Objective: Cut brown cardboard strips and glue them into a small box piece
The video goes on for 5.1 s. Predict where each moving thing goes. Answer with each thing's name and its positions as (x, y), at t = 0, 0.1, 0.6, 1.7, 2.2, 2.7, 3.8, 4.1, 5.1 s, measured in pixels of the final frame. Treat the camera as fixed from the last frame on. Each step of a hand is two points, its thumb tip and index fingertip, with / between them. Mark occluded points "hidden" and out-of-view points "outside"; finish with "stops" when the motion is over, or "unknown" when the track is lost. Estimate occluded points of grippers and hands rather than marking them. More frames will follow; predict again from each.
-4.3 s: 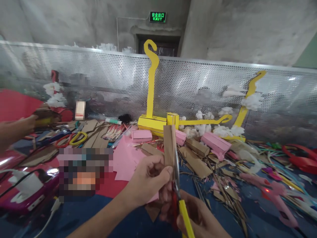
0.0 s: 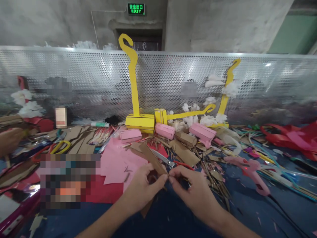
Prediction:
brown cardboard strip: (154, 161) (154, 161) (153, 162) (179, 146) (184, 145) (165, 167) (171, 166) (171, 188) (171, 188)
brown cardboard strip: hidden hidden hidden hidden (148, 146) (148, 146) (148, 146) (148, 146) (162, 171)
open brown cardboard box: hidden hidden hidden (142, 150) (156, 162) (157, 166) (132, 144) (132, 146) (151, 171)
left hand: (168, 176)/(169, 177) (168, 177)/(168, 180) (167, 176)/(167, 181) (134, 155)/(136, 148) (144, 162)/(146, 154) (151, 172)/(152, 157) (126, 148)/(131, 141) (129, 149)/(135, 144) (153, 168)/(157, 155)
right hand: (172, 178)/(170, 184) (171, 178)/(172, 187) (168, 182)/(169, 185) (176, 161)/(176, 164) (184, 154)/(184, 156) (176, 171)/(170, 167) (173, 169)/(175, 173) (162, 161)/(161, 160) (162, 167)/(167, 171)

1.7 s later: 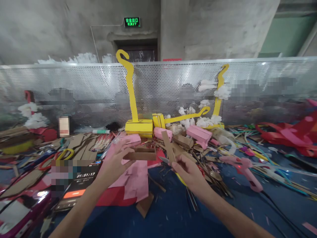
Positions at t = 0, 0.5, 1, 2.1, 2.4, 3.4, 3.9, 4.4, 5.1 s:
brown cardboard strip: (169, 148) (173, 147) (159, 167) (164, 166) (165, 184) stops
brown cardboard strip: hidden (146, 150) (146, 150) (146, 150) (146, 150) (159, 172) (161, 173) stops
open brown cardboard box: (141, 154) (154, 164) (155, 168) (131, 148) (131, 150) (149, 173) (153, 177) stops
left hand: (134, 159)/(135, 153) (143, 165)/(145, 158) (149, 174)/(150, 160) (126, 153)/(131, 146) (129, 154)/(134, 149) (150, 170)/(155, 158) (154, 174)/(157, 161) stops
right hand: (172, 162)/(173, 166) (178, 156)/(180, 158) (172, 172)/(167, 169) (170, 170)/(172, 174) (160, 164)/(159, 162) (158, 168)/(164, 173) (160, 170)/(166, 174) stops

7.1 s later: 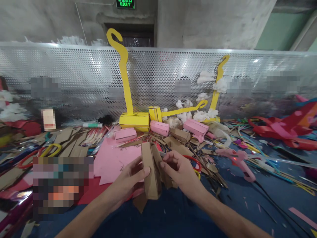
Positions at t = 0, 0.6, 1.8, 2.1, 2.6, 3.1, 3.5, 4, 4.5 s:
brown cardboard strip: (161, 166) (159, 168) (179, 171) stops
open brown cardboard box: (151, 171) (151, 172) (140, 156) (143, 159) stops
pink hot glue gun: (236, 157) (236, 157) (236, 157) (236, 156) (230, 150) (229, 149) (228, 147) (230, 150) (233, 146)
left hand: (151, 168)/(152, 154) (152, 169)/(153, 155) (140, 155)/(139, 149) (142, 156)/(142, 152) stops
right hand: (160, 163)/(164, 162) (160, 163)/(163, 169) (230, 166)/(235, 168) (238, 161)/(248, 166) (228, 154)/(238, 162) (228, 153)/(241, 162) (227, 151)/(236, 159) (230, 154)/(238, 161) (229, 150)/(230, 159)

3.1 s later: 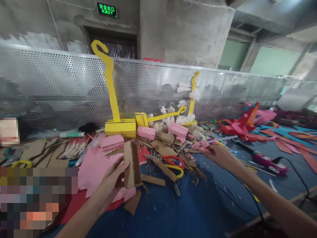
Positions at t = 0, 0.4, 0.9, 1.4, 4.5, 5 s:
open brown cardboard box: (132, 164) (133, 165) (132, 165) (132, 165) (135, 182) (135, 182)
left hand: (131, 161)/(131, 156) (131, 162)/(131, 156) (131, 161)/(131, 157) (130, 162)/(132, 157) (137, 164)/(138, 160) (137, 164)/(137, 160)
right hand: (203, 150)/(212, 156) (202, 148)/(209, 154) (204, 150)/(210, 155) (202, 147)/(204, 154) unknown

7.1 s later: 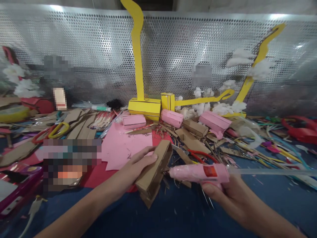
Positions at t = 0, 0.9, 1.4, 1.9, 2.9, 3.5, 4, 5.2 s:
open brown cardboard box: (155, 171) (154, 161) (153, 160) (154, 161) (154, 164) (154, 163) (155, 166) (155, 166)
pink hot glue gun: (203, 173) (197, 182) (196, 193) (197, 181) (198, 185) (200, 173) (201, 181) (205, 172)
left hand: (158, 151)/(161, 148) (156, 148)/(156, 141) (155, 148)/(156, 138) (156, 149)/(156, 139) (157, 152)/(159, 142) stops
right hand: (196, 189)/(182, 170) (194, 197)/(182, 190) (196, 200)/(189, 195) (194, 195)/(179, 183) (197, 193)/(187, 184) (196, 186)/(184, 170) (197, 190)/(187, 181) (198, 182)/(187, 167)

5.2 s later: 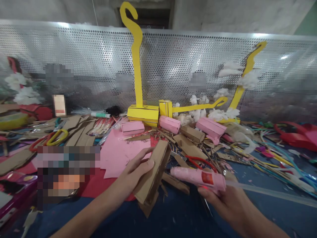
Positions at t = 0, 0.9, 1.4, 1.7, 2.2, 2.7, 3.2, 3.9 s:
brown cardboard strip: (180, 161) (180, 161) (180, 161) (180, 161) (180, 161) (180, 161) (199, 182) (182, 167)
open brown cardboard box: (153, 173) (152, 172) (150, 166) (144, 158) (141, 154) (142, 154) (138, 144) (150, 157)
pink hot glue gun: (201, 178) (201, 177) (196, 195) (214, 167) (284, 168) (271, 170) stops
left hand: (155, 158)/(157, 149) (154, 158)/(156, 147) (150, 153)/(151, 145) (144, 149)/(147, 142) (142, 149)/(146, 146) (142, 148)/(145, 146) (136, 142)/(137, 140) (147, 151)/(150, 146)
right hand: (195, 189)/(184, 173) (195, 187)/(184, 173) (193, 205)/(189, 204) (210, 175)/(202, 176) (273, 169)/(275, 182) (280, 184)/(285, 186) (185, 172)/(184, 176) (182, 156)/(186, 168)

